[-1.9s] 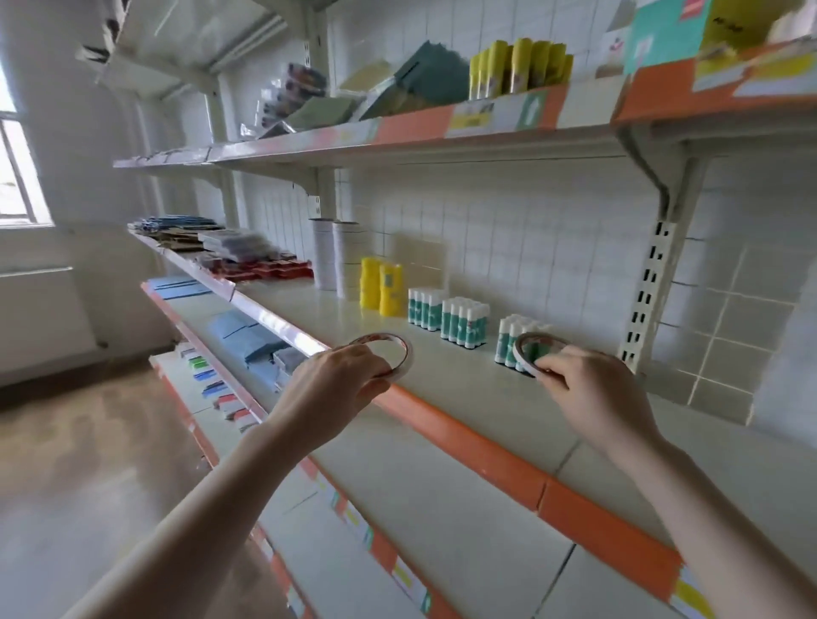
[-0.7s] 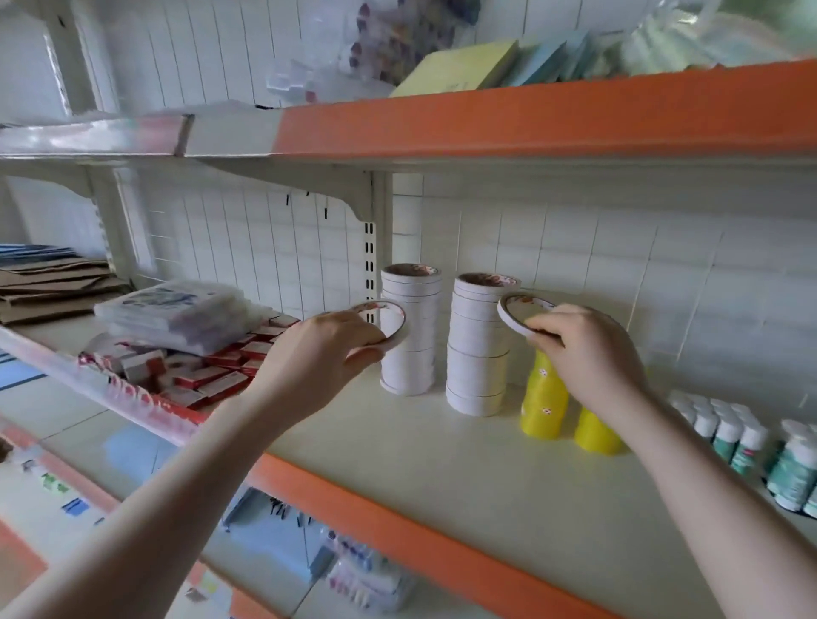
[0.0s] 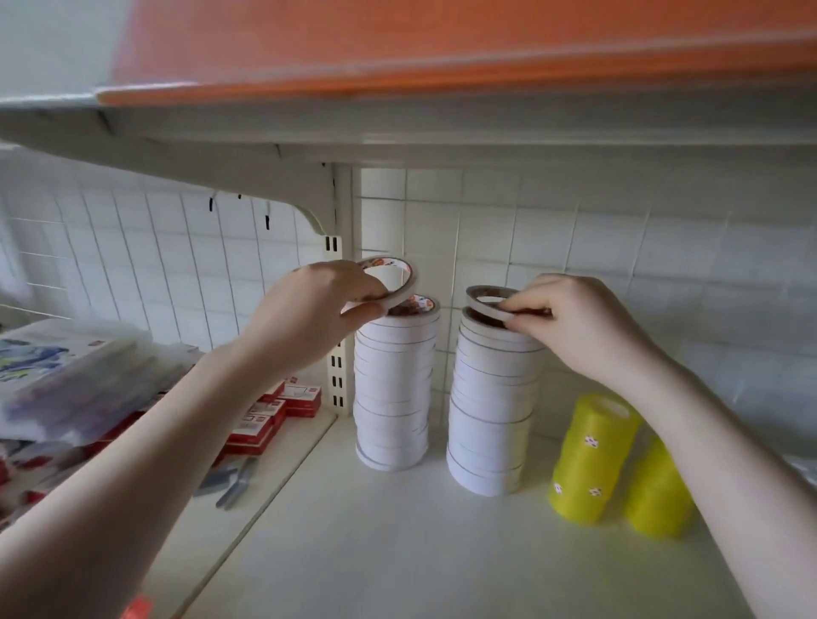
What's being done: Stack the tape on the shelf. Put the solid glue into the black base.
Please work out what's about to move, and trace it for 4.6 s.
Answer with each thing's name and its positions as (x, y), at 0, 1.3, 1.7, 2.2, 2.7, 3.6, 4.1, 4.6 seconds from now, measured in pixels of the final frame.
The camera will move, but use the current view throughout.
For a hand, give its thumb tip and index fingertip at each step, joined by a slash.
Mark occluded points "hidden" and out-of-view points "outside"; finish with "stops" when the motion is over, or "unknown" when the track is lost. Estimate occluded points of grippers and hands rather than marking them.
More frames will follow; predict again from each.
thin white tape roll: (382, 282) (405, 302) (408, 302) (409, 301) (408, 300) (398, 301) stops
left hand: (382, 302)/(381, 302) (405, 308)/(412, 312) (408, 310)/(413, 311) (412, 309)/(419, 306) (410, 309)/(419, 310) (508, 538)/(498, 471) outside unknown
right hand: (505, 315)/(494, 314) (513, 330)/(493, 314) (512, 330)/(493, 315) (508, 329)/(488, 314) (505, 324)/(487, 312) outside unknown

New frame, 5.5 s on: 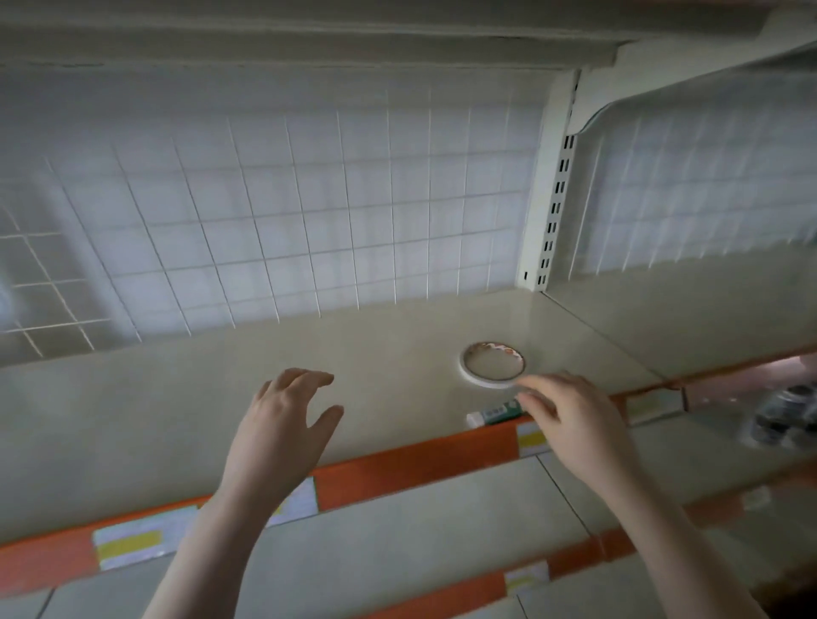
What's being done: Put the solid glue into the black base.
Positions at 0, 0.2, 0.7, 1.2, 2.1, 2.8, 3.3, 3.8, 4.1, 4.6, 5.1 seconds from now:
thin white tape roll: (492, 364) (492, 364) (492, 364) (491, 364) (332, 368) outside outside outside outside outside outside
green and white glue stick: (497, 413) (497, 413) (498, 404) (556, 386) (461, 366) outside outside outside outside outside hidden
left hand: (336, 406)/(329, 377) (366, 391)/(357, 363) (410, 370)/(408, 343) (481, 377)/(487, 356) (344, 397)/(340, 389) outside outside outside outside outside outside
right hand: (525, 401)/(520, 387) (526, 398)/(511, 383) (513, 409)/(518, 396) (571, 383)/(576, 375) (475, 349)/(471, 330) outside outside outside outside outside outside

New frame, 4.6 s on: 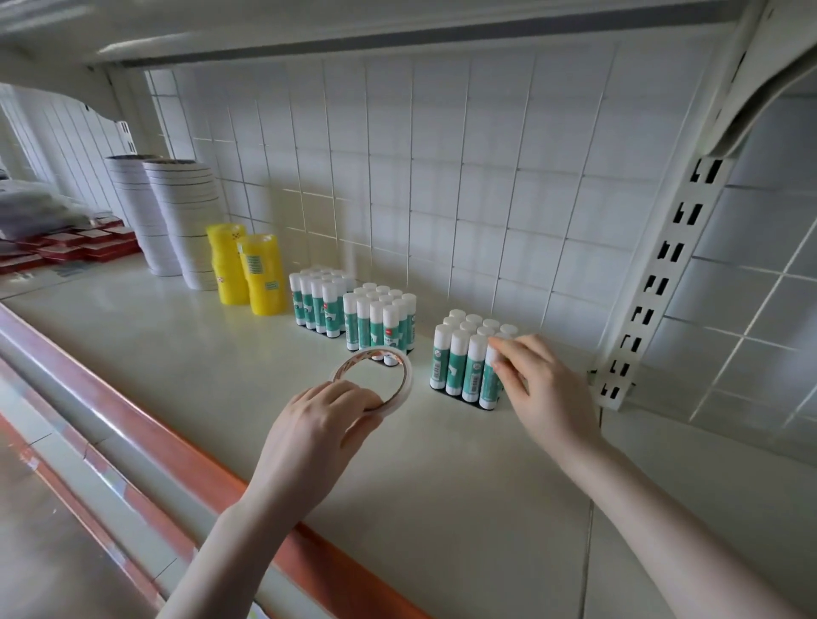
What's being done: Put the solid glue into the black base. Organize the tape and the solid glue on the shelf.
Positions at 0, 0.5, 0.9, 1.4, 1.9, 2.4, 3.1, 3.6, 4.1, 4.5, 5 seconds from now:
thin white tape roll: (371, 382) (274, 343) (102, 297) outside (63, 151) (97, 142) (106, 148) stops
left hand: (378, 414)/(375, 412) (286, 375)/(285, 374) (126, 329)/(136, 329) (2, 249)/(5, 247) (80, 174)/(84, 170) (107, 156)/(116, 151) (118, 158)/(130, 155) stops
right hand: (500, 358)/(494, 348) (432, 334)/(433, 319) (276, 335)/(280, 324) (159, 305)/(171, 289) (168, 280)/(178, 274) (160, 295)/(165, 298) (181, 321)/(173, 306) (166, 293)/(172, 302) (150, 295)/(166, 283) (148, 269)/(178, 244) (140, 264)/(188, 244)

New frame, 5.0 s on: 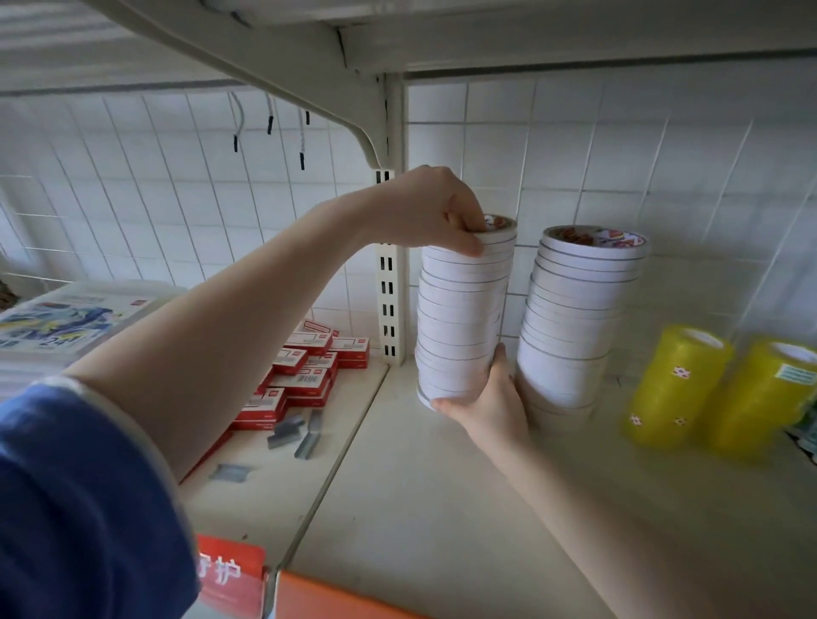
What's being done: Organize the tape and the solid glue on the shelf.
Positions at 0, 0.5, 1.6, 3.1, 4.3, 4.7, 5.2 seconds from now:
left hand: (482, 246)/(484, 237) (471, 253)/(482, 234) (462, 252)/(474, 235) (463, 251)/(476, 237) (436, 300)/(388, 245) (477, 337)/(441, 287) (475, 337)/(427, 297)
right hand: (426, 403)/(479, 352) (422, 403)/(498, 333) (417, 401)/(495, 346) (411, 363)/(479, 328) (439, 403)/(485, 363) (448, 395)/(491, 356) (450, 394)/(490, 357)

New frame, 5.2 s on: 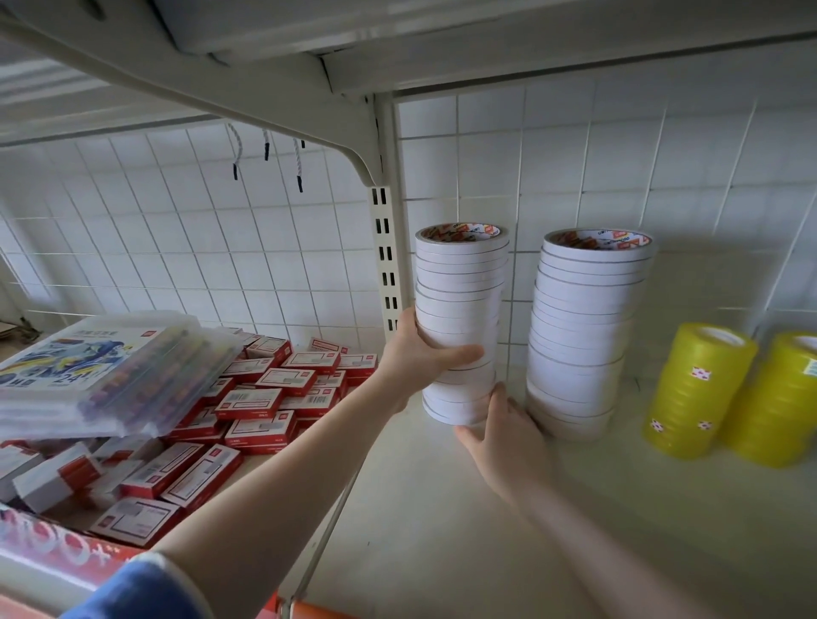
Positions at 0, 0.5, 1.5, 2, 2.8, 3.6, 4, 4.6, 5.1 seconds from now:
stack of white tape rolls: (458, 327) (457, 326) (457, 330) (455, 327) (454, 330) (482, 338) stops
left hand: (482, 348)/(432, 309) (480, 352)/(437, 315) (483, 280)/(447, 271) (471, 297)/(444, 273) (480, 282)/(461, 254) (576, 281)/(605, 238) (577, 298)/(563, 273) (571, 301)/(553, 267) (583, 296)/(562, 262)
right hand: (461, 408)/(501, 367) (464, 413)/(496, 373) (437, 408)/(489, 385) (428, 404)/(498, 359) (456, 408)/(493, 384) (576, 434)/(634, 389) (538, 418)/(614, 369) (539, 415)/(592, 386) (529, 381)/(613, 347)

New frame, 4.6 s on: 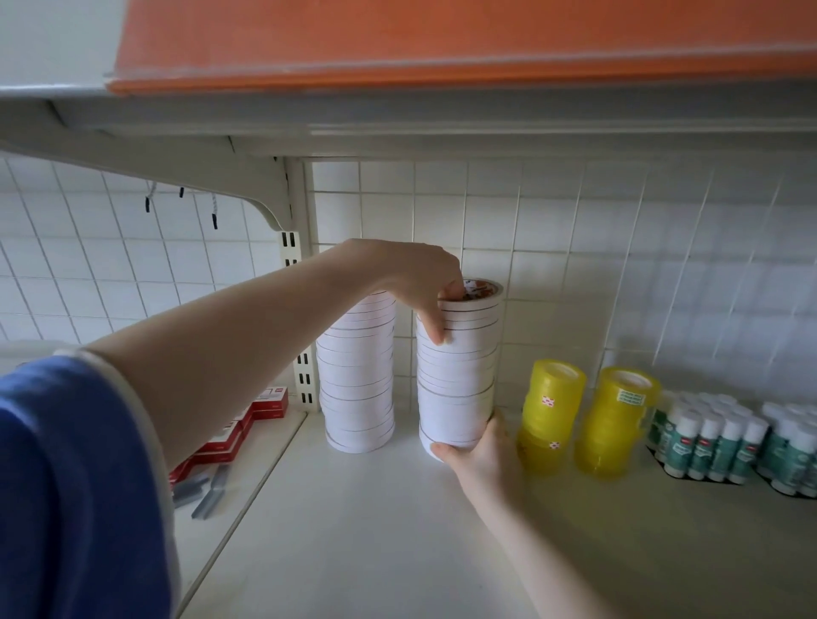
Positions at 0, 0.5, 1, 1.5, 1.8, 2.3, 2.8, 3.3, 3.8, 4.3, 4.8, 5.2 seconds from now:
left hand: (445, 340)/(429, 310) (454, 335)/(435, 307) (450, 336)/(430, 308) (450, 335)/(432, 311) (449, 335)/(431, 306) (453, 335)/(447, 306) (474, 331)/(449, 302) (472, 334)/(453, 315) (504, 317)/(514, 285) (580, 368)/(592, 320) (566, 414)/(602, 362) (553, 417)/(588, 369)
right hand: (429, 442)/(477, 415) (418, 410)/(491, 380) (424, 405)/(494, 371) (425, 397)/(493, 370) (427, 385)/(490, 361) (427, 386)/(505, 362) (428, 373)/(503, 350) (435, 379)/(506, 360) (512, 453)/(520, 441) (535, 472)/(569, 468) (521, 465)/(561, 429) (523, 462)/(557, 429)

